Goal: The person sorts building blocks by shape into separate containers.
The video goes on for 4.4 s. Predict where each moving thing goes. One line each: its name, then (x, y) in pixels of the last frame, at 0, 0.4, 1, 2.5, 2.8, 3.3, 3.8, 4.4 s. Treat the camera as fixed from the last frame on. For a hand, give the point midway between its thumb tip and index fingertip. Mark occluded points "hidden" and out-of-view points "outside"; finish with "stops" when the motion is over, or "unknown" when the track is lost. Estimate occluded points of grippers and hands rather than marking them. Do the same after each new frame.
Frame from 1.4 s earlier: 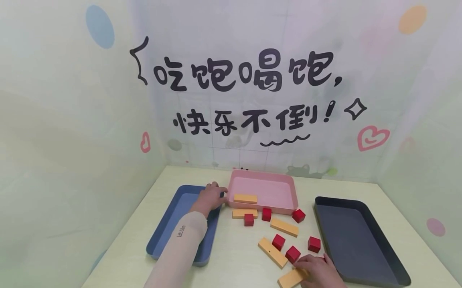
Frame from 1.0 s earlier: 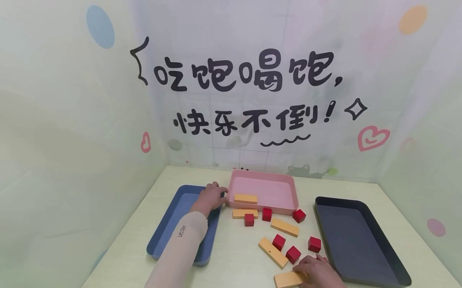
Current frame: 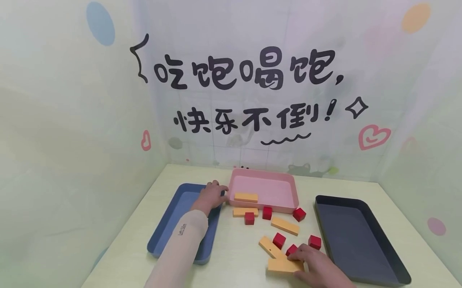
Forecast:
yellow rectangular block: (285, 266) (280, 243) (290, 211) (270, 202) stops
right hand: (282, 268) (278, 246) (287, 213) (268, 197) (269, 197) (272, 198) (274, 210) (274, 242)

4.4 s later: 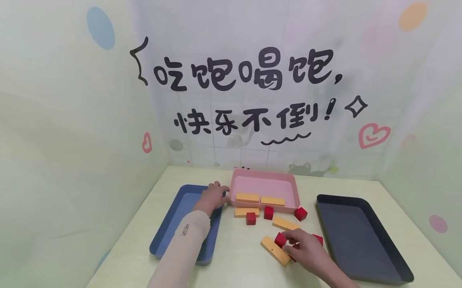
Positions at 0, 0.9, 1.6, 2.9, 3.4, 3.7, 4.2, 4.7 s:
yellow rectangular block with a dark dot: (275, 250) (276, 251) (274, 253) (271, 248) (275, 227) (277, 216) (280, 203) (282, 195)
right hand: (275, 242) (274, 260) (272, 260) (271, 252) (274, 231) (274, 219) (280, 206) (282, 198)

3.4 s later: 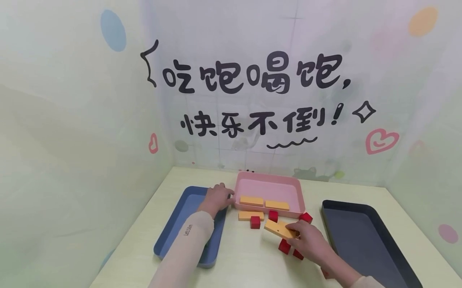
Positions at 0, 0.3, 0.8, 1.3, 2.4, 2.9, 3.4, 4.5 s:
yellow rectangular block with a dark dot: (280, 231) (282, 220) (286, 206) (288, 199) (278, 196) stops
right hand: (279, 235) (279, 222) (285, 210) (287, 202) (277, 196) (278, 194) (279, 196) (293, 228)

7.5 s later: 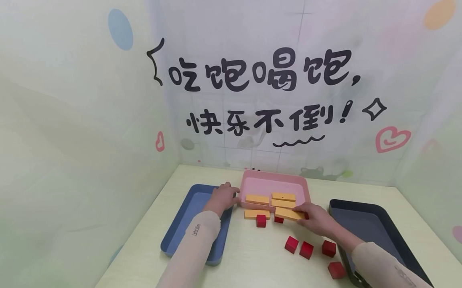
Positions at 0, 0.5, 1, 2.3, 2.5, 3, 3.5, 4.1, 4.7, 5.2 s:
yellow rectangular block: (289, 214) (282, 199) (275, 192) (256, 192) stops
right hand: (288, 216) (279, 202) (273, 193) (259, 186) (261, 187) (261, 196) (259, 208) (258, 215) (257, 216) (256, 220)

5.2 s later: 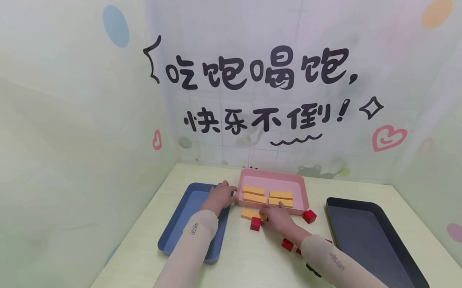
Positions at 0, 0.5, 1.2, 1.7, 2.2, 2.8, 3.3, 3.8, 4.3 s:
yellow rectangular block: (253, 214) (255, 215) (261, 204) (271, 194) (281, 186) (281, 184) stops
right hand: (254, 218) (254, 215) (262, 203) (270, 194) (281, 187) (282, 184) (281, 183) (285, 189) (289, 199)

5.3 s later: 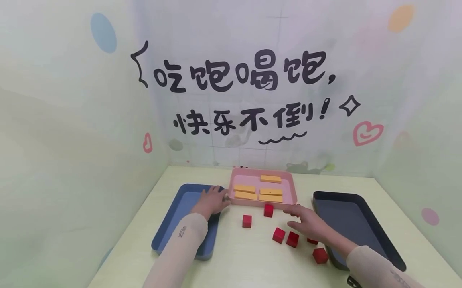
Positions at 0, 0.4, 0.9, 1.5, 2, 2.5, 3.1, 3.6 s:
red cube: (320, 256) (320, 256) (320, 256) (320, 256) (320, 256) (321, 256) (322, 238) (330, 210)
right hand: (278, 217) (279, 224) (284, 229) (311, 247) (312, 254) (313, 256) (315, 238) (322, 209)

